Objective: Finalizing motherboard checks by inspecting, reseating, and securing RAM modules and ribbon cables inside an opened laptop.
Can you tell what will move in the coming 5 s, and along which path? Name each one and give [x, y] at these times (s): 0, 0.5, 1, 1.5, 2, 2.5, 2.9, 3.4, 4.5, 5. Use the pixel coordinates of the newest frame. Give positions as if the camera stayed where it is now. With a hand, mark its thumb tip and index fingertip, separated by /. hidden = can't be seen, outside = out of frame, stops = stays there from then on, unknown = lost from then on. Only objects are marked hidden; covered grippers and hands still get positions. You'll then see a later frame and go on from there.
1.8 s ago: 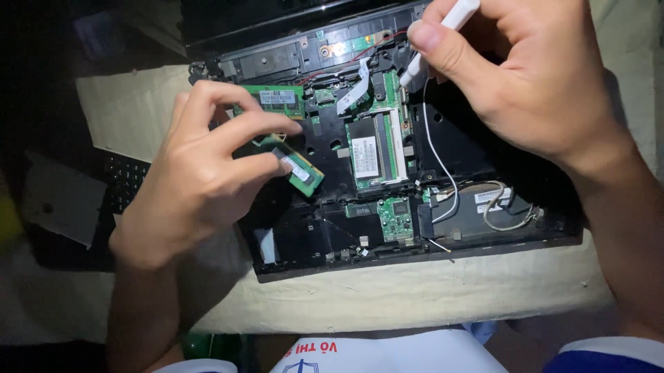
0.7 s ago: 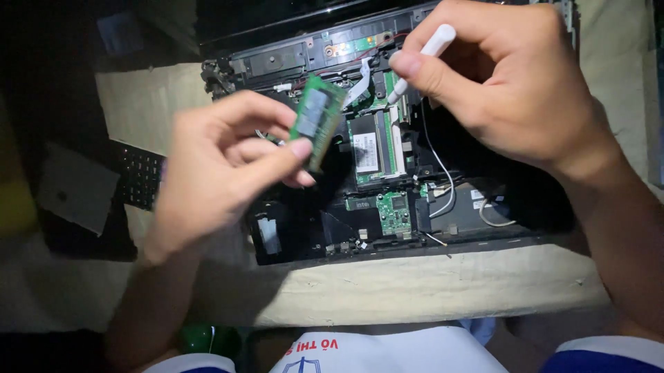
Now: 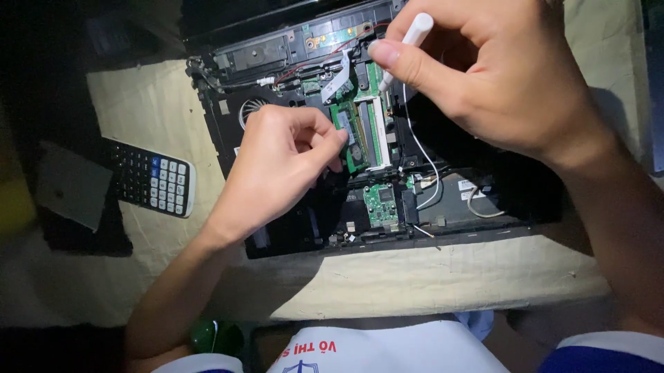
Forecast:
green RAM module with grey label and oval sticker: [351, 137] [352, 138] [352, 137] [352, 138] [353, 137] [351, 135] [352, 136] [353, 134] [345, 119] [345, 119]
green RAM module with white label: [250, 132] [250, 132] [250, 132] [250, 132] [250, 132] [250, 132] [250, 132] [250, 132] [277, 155] [339, 133]
white screwdriver: [406, 50] [403, 52] [404, 50] [400, 54] [399, 53] [393, 71] [401, 68] [379, 85] [402, 70] [437, 55]
left hand: [349, 131]/[336, 163] [346, 131]/[328, 168] [346, 131]/[323, 171] [350, 134]/[333, 162] [352, 138]/[339, 157] [326, 147]/[320, 128] [355, 182]/[338, 137] [365, 188]/[346, 138] [271, 180]/[261, 133] [340, 132]/[321, 118]
right hand: [374, 48]/[392, 60] [374, 52]/[391, 61] [375, 51]/[389, 57] [374, 53]/[391, 63] [373, 52]/[393, 66] [361, 78]/[381, 84] [367, 67]/[387, 76] [349, 87]/[364, 89] [379, 62]/[392, 71] [430, 27]/[434, 37]

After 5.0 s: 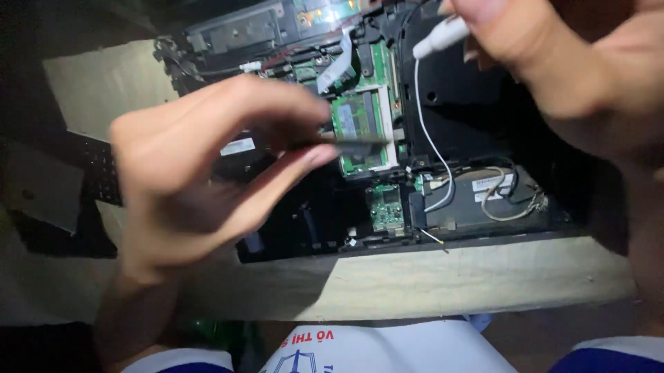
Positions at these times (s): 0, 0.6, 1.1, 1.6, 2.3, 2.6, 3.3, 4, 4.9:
green RAM module with white label: [344, 145] [362, 137] [368, 143] [393, 166] [381, 140] [372, 138] stops
white screwdriver: [452, 31] [439, 33] [431, 45] [429, 59] [442, 20] [497, 5] outside [453, 3] [449, 15]
left hand: [345, 142]/[322, 126] [366, 102]/[348, 83] [358, 139]/[353, 105] [378, 199]/[377, 189] [363, 139]/[357, 156] [362, 134]/[349, 164] [363, 124]/[347, 167] [364, 124]/[348, 165] [367, 127]/[353, 168]
right hand: outside/[450, 9] outside/[457, 37] [431, 1]/[458, 56] [394, 117]/[394, 87] [393, 70]/[408, 55] [428, 22]/[437, 28] outside/[443, 65] [444, 7]/[440, 70] [429, 21]/[434, 69]

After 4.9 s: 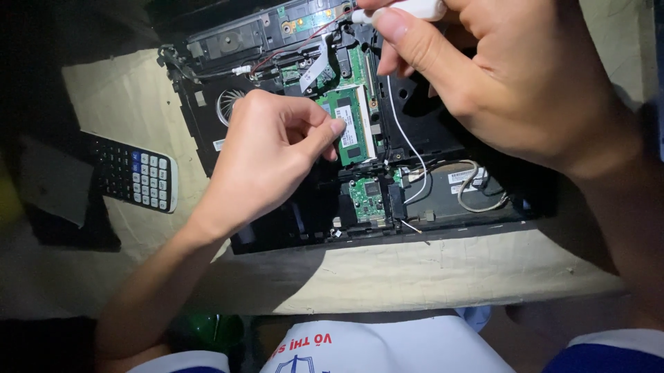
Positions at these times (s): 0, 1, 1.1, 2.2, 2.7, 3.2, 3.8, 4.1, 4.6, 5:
green RAM module with white label: [349, 126] [348, 124] [350, 122] [335, 111] stops
white screwdriver: [399, 12] [400, 25] [400, 25] [424, 43] [383, 74] [342, 104] [241, 158] [242, 157] hidden hidden
left hand: [343, 119]/[331, 157] [349, 174]/[340, 136] [346, 170]/[339, 135] [214, 122]/[218, 100] [203, 120]/[213, 108] [204, 119]/[188, 100] [212, 127]/[203, 114] [209, 127]/[204, 118] [198, 171]/[198, 168] [201, 156]/[214, 165]
right hand: [382, 18]/[393, 62] [380, 11]/[389, 53] [380, 13]/[384, 48] [386, 43]/[404, 56] unknown

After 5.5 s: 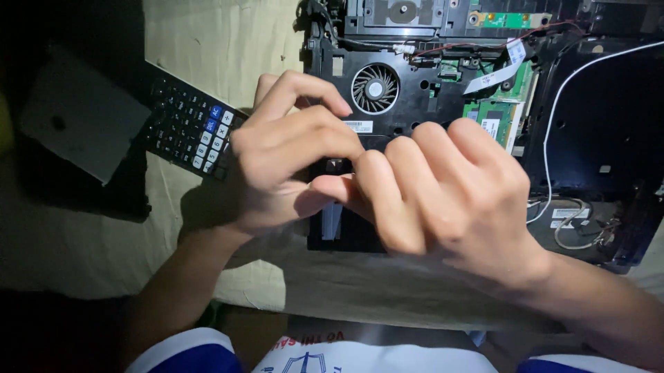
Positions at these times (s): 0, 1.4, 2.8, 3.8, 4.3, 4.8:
white screwdriver: hidden [367, 184] [368, 154] [357, 157] hidden hidden
left hand: [336, 197]/[358, 158] [352, 160]/[371, 181] [378, 160]/[367, 151] [360, 163]/[375, 144] [367, 168]/[361, 160] [371, 177]/[362, 176]
right hand: [320, 185]/[405, 202] [369, 215]/[366, 185] [357, 153]/[419, 187] [363, 159]/[393, 187] [356, 176]/[365, 164] [382, 189]/[380, 195]

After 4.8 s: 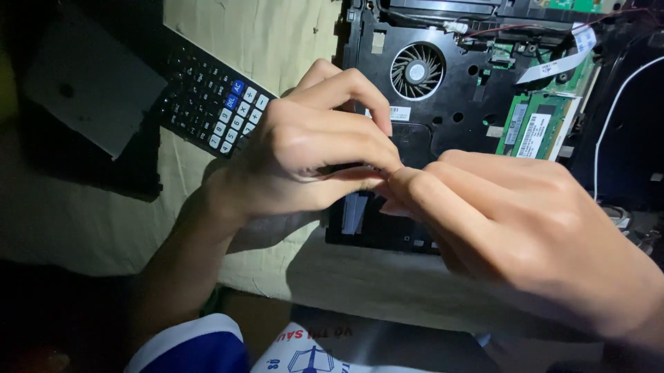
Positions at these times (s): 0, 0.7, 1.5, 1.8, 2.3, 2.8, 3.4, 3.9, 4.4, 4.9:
left hand: [402, 171]/[393, 169] [393, 207]/[392, 186] [413, 209]/[400, 191] [399, 197]/[386, 208] [397, 243]/[399, 197] [405, 204]/[398, 219] [405, 211]/[393, 193] [387, 183]/[397, 193] [397, 230]/[383, 190] [393, 184]/[399, 173]
right hand: [416, 185]/[412, 191] [380, 214]/[406, 204] [384, 212]/[423, 236] [401, 281]/[385, 228] [371, 224]/[427, 249] [409, 296]/[414, 268] [387, 217]/[403, 188] [415, 218]/[411, 204] [369, 209]/[415, 199] [406, 192]/[432, 209]

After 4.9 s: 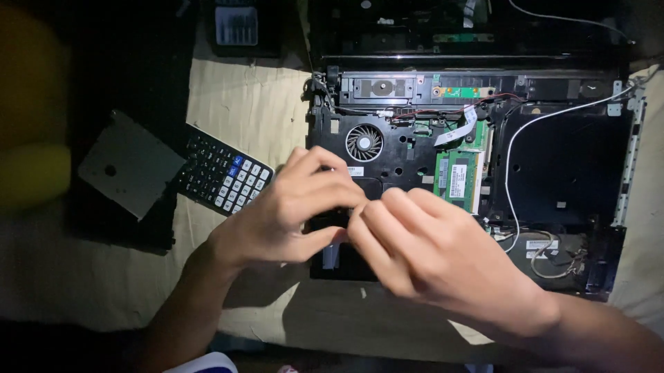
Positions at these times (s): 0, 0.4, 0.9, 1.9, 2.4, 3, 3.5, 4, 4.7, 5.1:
white screwdriver: hidden hidden hidden [348, 213] [344, 216] [402, 217] [396, 215] hidden hidden hidden
left hand: [356, 221]/[357, 212] [358, 243]/[348, 220] [347, 216]/[361, 211] [350, 218]/[363, 201] [309, 188]/[348, 186] [329, 178]/[355, 170] [370, 213]/[376, 196] [398, 235]/[394, 215] [396, 218]/[403, 220] [409, 219]/[414, 218]
right hand: [356, 223]/[380, 236] [335, 230]/[381, 244] [363, 226]/[372, 244] [366, 219]/[376, 247] [363, 216]/[370, 245] [435, 212]/[431, 224] [431, 208]/[439, 239] [403, 220]/[414, 247] [423, 239]/[425, 262] [405, 226]/[425, 252]

